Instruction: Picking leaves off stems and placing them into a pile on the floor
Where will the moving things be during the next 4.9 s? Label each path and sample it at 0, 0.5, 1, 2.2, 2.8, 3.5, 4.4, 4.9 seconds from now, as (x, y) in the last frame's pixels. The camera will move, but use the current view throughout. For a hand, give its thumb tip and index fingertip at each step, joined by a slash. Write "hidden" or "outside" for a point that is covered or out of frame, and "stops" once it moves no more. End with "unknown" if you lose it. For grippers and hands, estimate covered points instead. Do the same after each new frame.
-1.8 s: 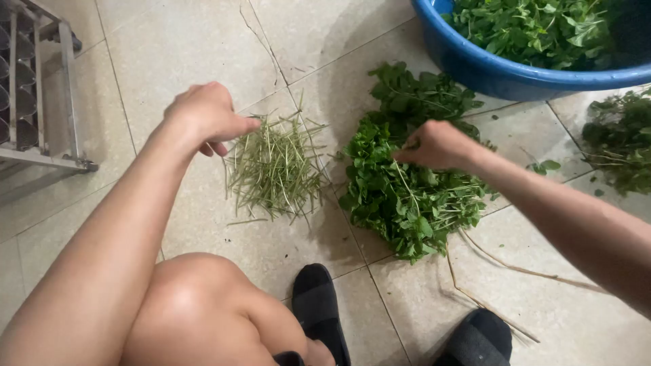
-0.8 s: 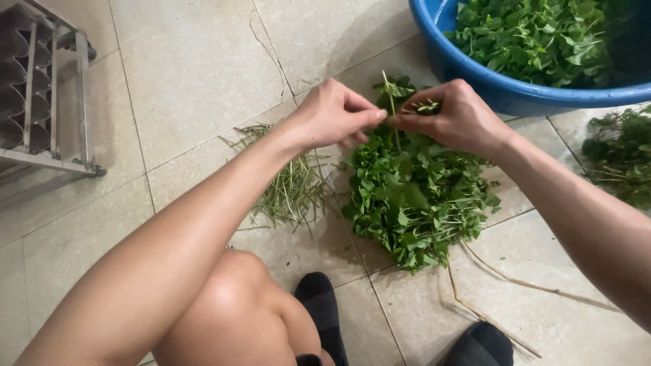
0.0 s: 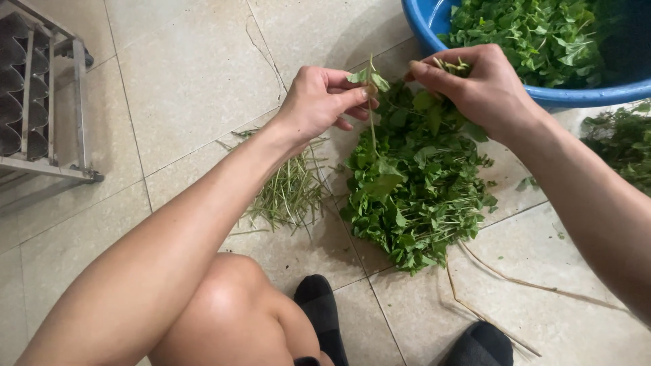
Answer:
leafy herb sprig: (373, 132) (368, 135) (366, 132) (322, 146) (346, 125) (350, 83) (344, 66) (325, 49)
bunch of picked herb leaves: (439, 97) (428, 98) (425, 106) (371, 103) (397, 124) (391, 113) (401, 103) (403, 115)
left hand: (373, 95)/(376, 95) (378, 106)/(381, 103) (374, 93)/(373, 94) (336, 114)/(338, 118) (339, 82)/(342, 83) (360, 89)/(359, 83) (362, 76)/(354, 73) (350, 73)/(345, 73)
right hand: (409, 68)/(406, 79) (394, 68)/(385, 84) (390, 91)/(390, 99) (334, 97)/(339, 107) (372, 121)/(378, 140) (367, 111)/(362, 119) (374, 90)/(377, 105) (378, 91)/(379, 107)

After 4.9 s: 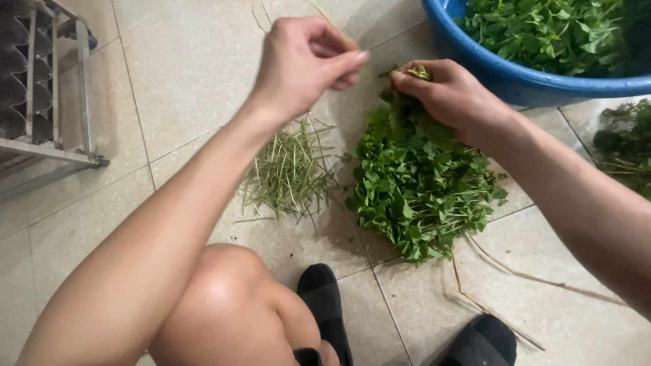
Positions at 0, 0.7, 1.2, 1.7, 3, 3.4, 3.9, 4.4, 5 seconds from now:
bunch of picked herb leaves: (415, 102) (431, 97) (441, 95) (462, 86) (399, 125) (422, 103) (413, 92) (466, 111) (462, 100)
leafy herb sprig: hidden hidden (392, 95) (376, 95) (353, 81) (358, 50) (354, 48) hidden hidden
left hand: (361, 56)/(356, 55) (325, 132)/(299, 114) (357, 102)/(361, 85) (380, 95)/(380, 88) (352, 49)/(351, 54) (344, 15)/(338, 17) (372, 52)/(362, 49) (260, 132)/(277, 133) (306, 118)/(288, 107)
right hand: (390, 75)/(390, 93) (452, 118)/(465, 119) (419, 91)/(427, 89) (421, 51)/(418, 68) (374, 127)/(366, 119) (405, 89)/(399, 95) (380, 84)/(379, 86) (452, 103)/(471, 115) (452, 110)/(459, 106)

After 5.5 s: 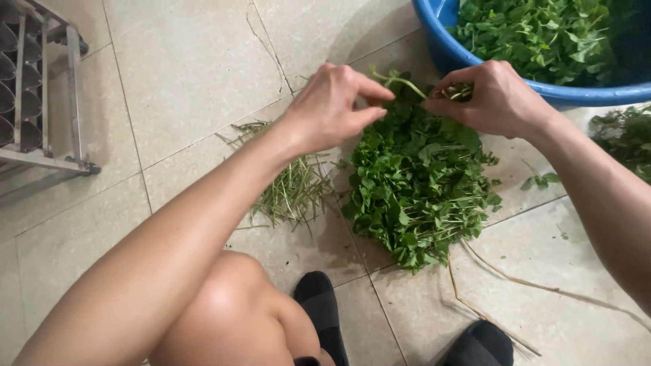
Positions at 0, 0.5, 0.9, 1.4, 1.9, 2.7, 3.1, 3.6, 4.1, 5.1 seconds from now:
bunch of picked herb leaves: (456, 96) (464, 84) (429, 103) (440, 94) hidden hidden hidden hidden hidden hidden
short herb sprig: (399, 81) (398, 87) (389, 79) (388, 65) hidden hidden hidden hidden hidden hidden
long thick-stemmed herb sprig: hidden hidden hidden hidden hidden (417, 108) (395, 104) (394, 108) (390, 104) (391, 104)
left hand: (384, 110)/(390, 102) (391, 82)/(388, 88) (396, 71)/(387, 69) (388, 68)/(379, 74) (263, 147)/(254, 140) (345, 127)/(326, 118) (377, 115)/(382, 105) (390, 118)/(393, 118) (383, 109)/(384, 110) (392, 115)/(393, 108)
right hand: (427, 108)/(434, 102) (429, 46)/(418, 59) (389, 84)/(382, 92) (418, 64)/(411, 73) outside/(536, 19) (433, 115)/(437, 112) (421, 105)/(423, 99) (465, 20)/(423, 49) (429, 81)/(426, 102) (384, 86)/(375, 77)

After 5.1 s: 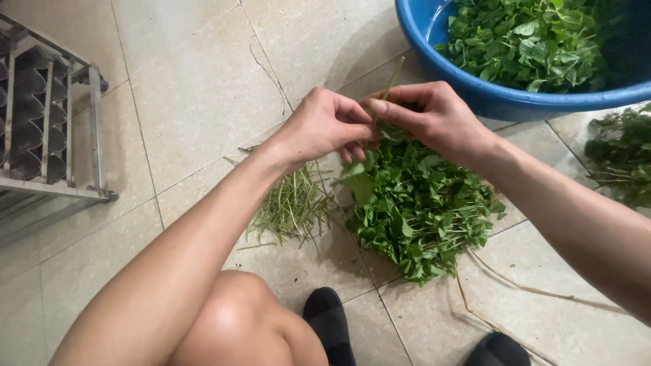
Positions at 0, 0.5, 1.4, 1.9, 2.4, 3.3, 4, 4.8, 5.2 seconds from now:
long thick-stemmed herb sprig: (374, 127) (379, 150) (358, 110) (360, 105) (363, 106) (344, 79) (345, 76) (345, 76) (342, 67)
handful of herb leaves: hidden hidden hidden (412, 111) (398, 112) (407, 109) (428, 78) (440, 65) (406, 104)
left hand: (376, 137)/(378, 130) (376, 156)/(376, 162) (361, 97)/(359, 102) (364, 85)/(355, 91) (363, 81)/(355, 83) (328, 57)/(328, 57) (344, 72)/(357, 61) (347, 78)/(357, 68) (352, 73)/(357, 68)
right hand: (366, 111)/(358, 103) (401, 143)/(398, 140) (366, 128)/(362, 129) (395, 79)/(385, 94) (372, 110)/(382, 123) (376, 112)/(368, 116) (394, 74)/(381, 79) (419, 51)/(417, 59) (379, 97)/(387, 108)

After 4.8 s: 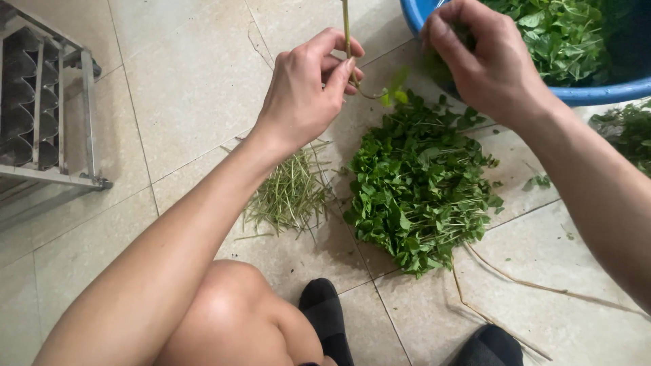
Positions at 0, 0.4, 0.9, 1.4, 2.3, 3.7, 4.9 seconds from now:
long thick-stemmed herb sprig: (350, 61) (347, 51) (273, 223) stops
handful of herb leaves: (448, 53) (411, 92) (452, 129) (442, 121) (411, 97) (399, 105) hidden
small herb sprig: hidden hidden hidden hidden (390, 96) (372, 113) hidden
left hand: (351, 64)/(362, 54) (356, 58)/(362, 53) (268, 149)/(256, 141) (299, 141)/(284, 130) (390, 87)/(390, 91) (368, 108)/(363, 110) (317, 147)/(309, 149)
right hand: (426, 37)/(424, 45) (383, 85)/(391, 97) (440, 104)/(436, 113) (414, 113)/(439, 114) (391, 97)/(383, 106) (370, 110)/(367, 120) (412, 110)/(421, 106)

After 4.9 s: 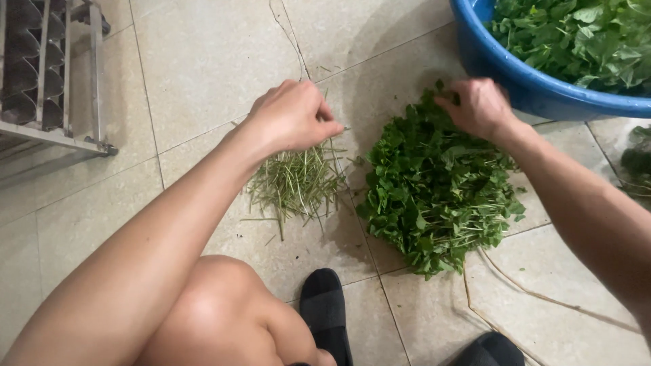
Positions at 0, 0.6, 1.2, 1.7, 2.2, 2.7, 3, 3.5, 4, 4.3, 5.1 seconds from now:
handful of herb leaves: hidden (460, 85) (435, 111) (465, 97) (452, 101) (444, 108) (445, 105) (488, 98) (503, 78) (462, 97) (445, 100)
thin leafy herb sprig: (439, 100) (408, 134) (398, 118) (420, 110) (409, 108) (403, 109) (407, 103) (412, 101) (398, 113) (393, 98) (401, 78)
left hand: (339, 136)/(329, 137) (415, 113)/(409, 117) (411, 68)/(408, 79) (316, 8)/(322, 30) (396, 84)/(392, 97) (416, 84)/(417, 79) (406, 74)/(407, 70) (400, 98)/(418, 63) (393, 110)/(392, 108) (390, 86)/(389, 81) (403, 68)/(400, 59)
right hand: (439, 103)/(449, 99) (417, 84)/(408, 95) (403, 130)/(396, 127) (427, 102)/(424, 113) (415, 105)/(405, 115) (415, 108)/(413, 119) (430, 81)/(426, 105) (465, 48)/(468, 84) (473, 48)/(453, 62) (423, 97)/(414, 108) (411, 97)/(398, 106)

